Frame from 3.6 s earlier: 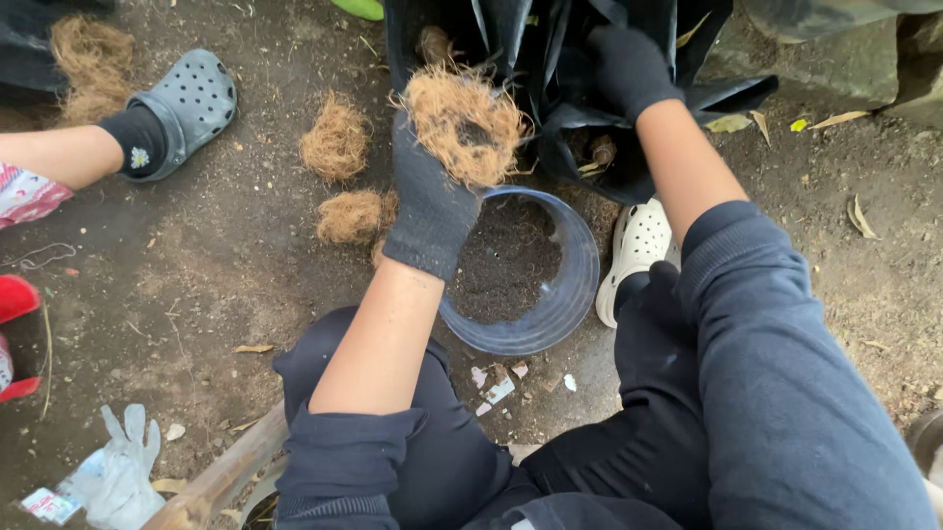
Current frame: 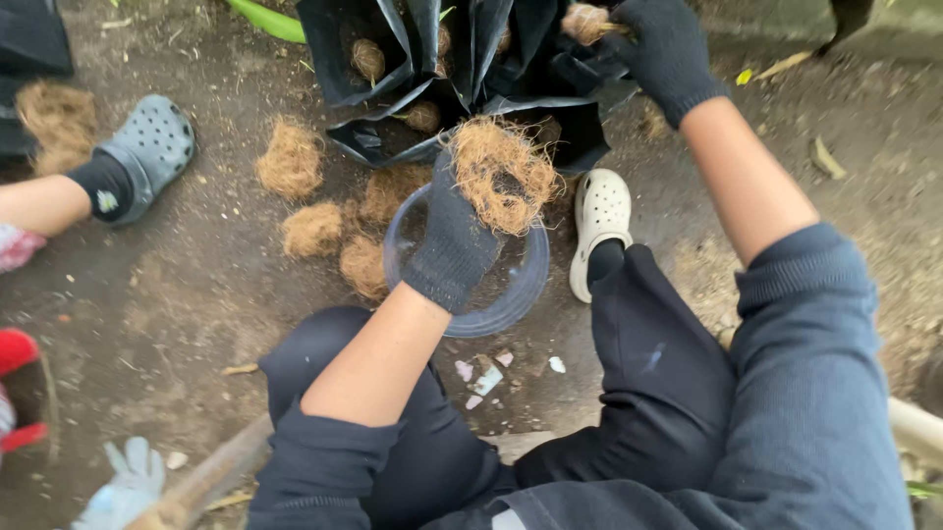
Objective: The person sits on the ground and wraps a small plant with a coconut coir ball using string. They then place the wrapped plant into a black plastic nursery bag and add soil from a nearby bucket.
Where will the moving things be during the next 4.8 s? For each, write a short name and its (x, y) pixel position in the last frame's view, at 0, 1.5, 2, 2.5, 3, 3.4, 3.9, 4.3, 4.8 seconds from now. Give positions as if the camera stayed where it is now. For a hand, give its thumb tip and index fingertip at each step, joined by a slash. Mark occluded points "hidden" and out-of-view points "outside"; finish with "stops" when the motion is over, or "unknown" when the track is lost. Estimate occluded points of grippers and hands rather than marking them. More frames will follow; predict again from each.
brown coconut coir wad: (501, 174) (463, 373) (489, 350) (492, 352) (422, 286) (467, 340) (369, 326) (375, 322) (367, 299)
small bulb plant with yellowish leaf: hidden (497, 499) (533, 495) (524, 434) (442, 268) (457, 330) (334, 316) (350, 327) (325, 327)
left hand: (478, 153)/(494, 137) (416, 370)/(445, 340) (444, 347)/(483, 323) (498, 314)/(496, 277) (456, 298)/(431, 262) (482, 335)/(459, 280) (374, 309)/(359, 279) (403, 301)/(389, 275) (346, 305)/(339, 268)

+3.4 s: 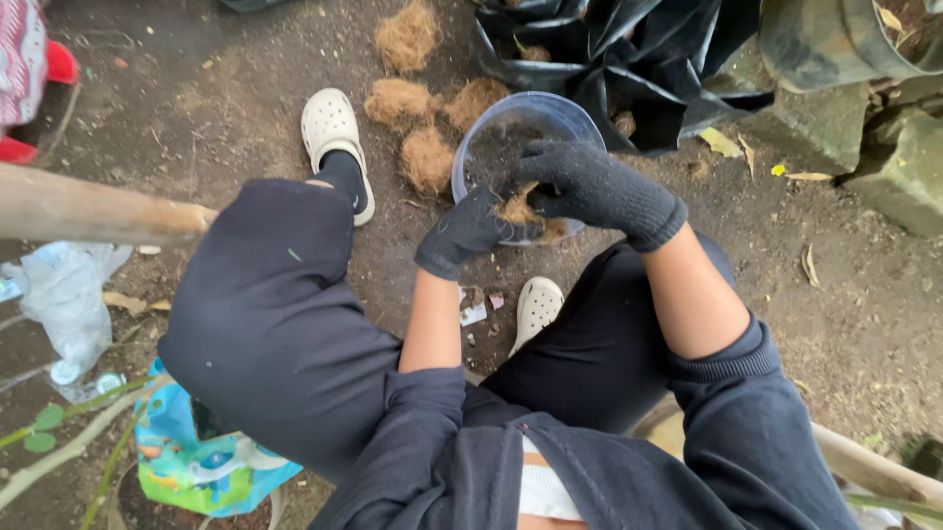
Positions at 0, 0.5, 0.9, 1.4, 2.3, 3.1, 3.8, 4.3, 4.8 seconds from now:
brown coconut coir wad: (523, 215) (464, 152) (462, 158) (462, 140) (471, 158) (549, 178) (513, 166) (533, 188) (498, 161)
small bulb plant with yellowish leaf: (520, 202) (421, 146) (440, 152) (414, 147) (439, 149) (538, 145) (486, 137) (523, 165) (461, 138)
left hand: (530, 224)/(531, 174) (461, 153)/(455, 129) (479, 167)/(476, 143) (431, 146)/(434, 120) (463, 149)/(473, 135) (588, 204)/(564, 159) (521, 157)/(529, 141) (561, 203)/(555, 174) (493, 148)/(513, 120)
right hand: (536, 203)/(510, 182) (501, 176)/(507, 125) (496, 176)/(495, 153) (500, 161)/(496, 121) (505, 182)/(477, 136) (544, 171)/(573, 160) (529, 184)/(534, 125) (541, 184)/(531, 130) (541, 114)/(526, 123)

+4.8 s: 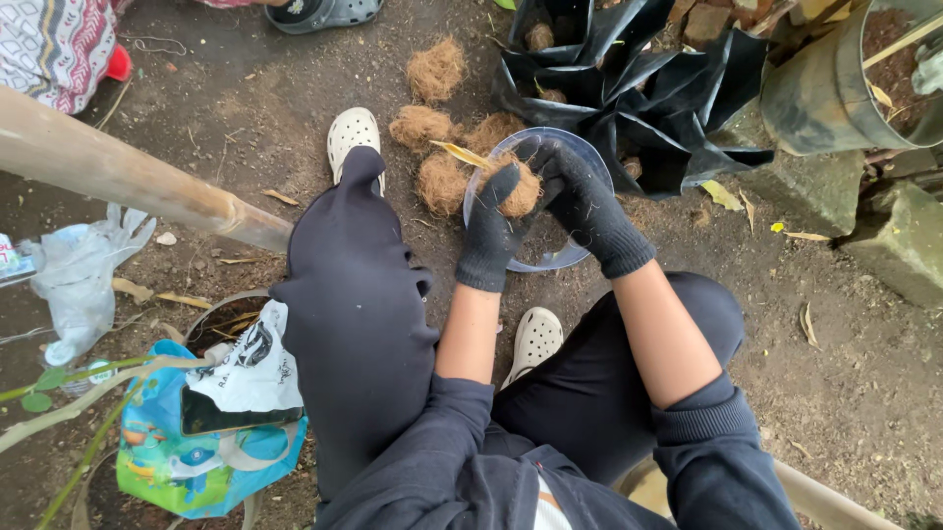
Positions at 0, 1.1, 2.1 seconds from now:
brown coconut coir wad: (511, 185) (547, 182) (512, 162)
small bulb plant with yellowish leaf: (479, 160) (538, 169) (484, 157)
left hand: (508, 172)/(528, 148) (558, 187)/(560, 172) (547, 171)/(539, 149)
right hand: (555, 146)/(540, 154) (539, 192)/(546, 174) (527, 202)/(536, 148)

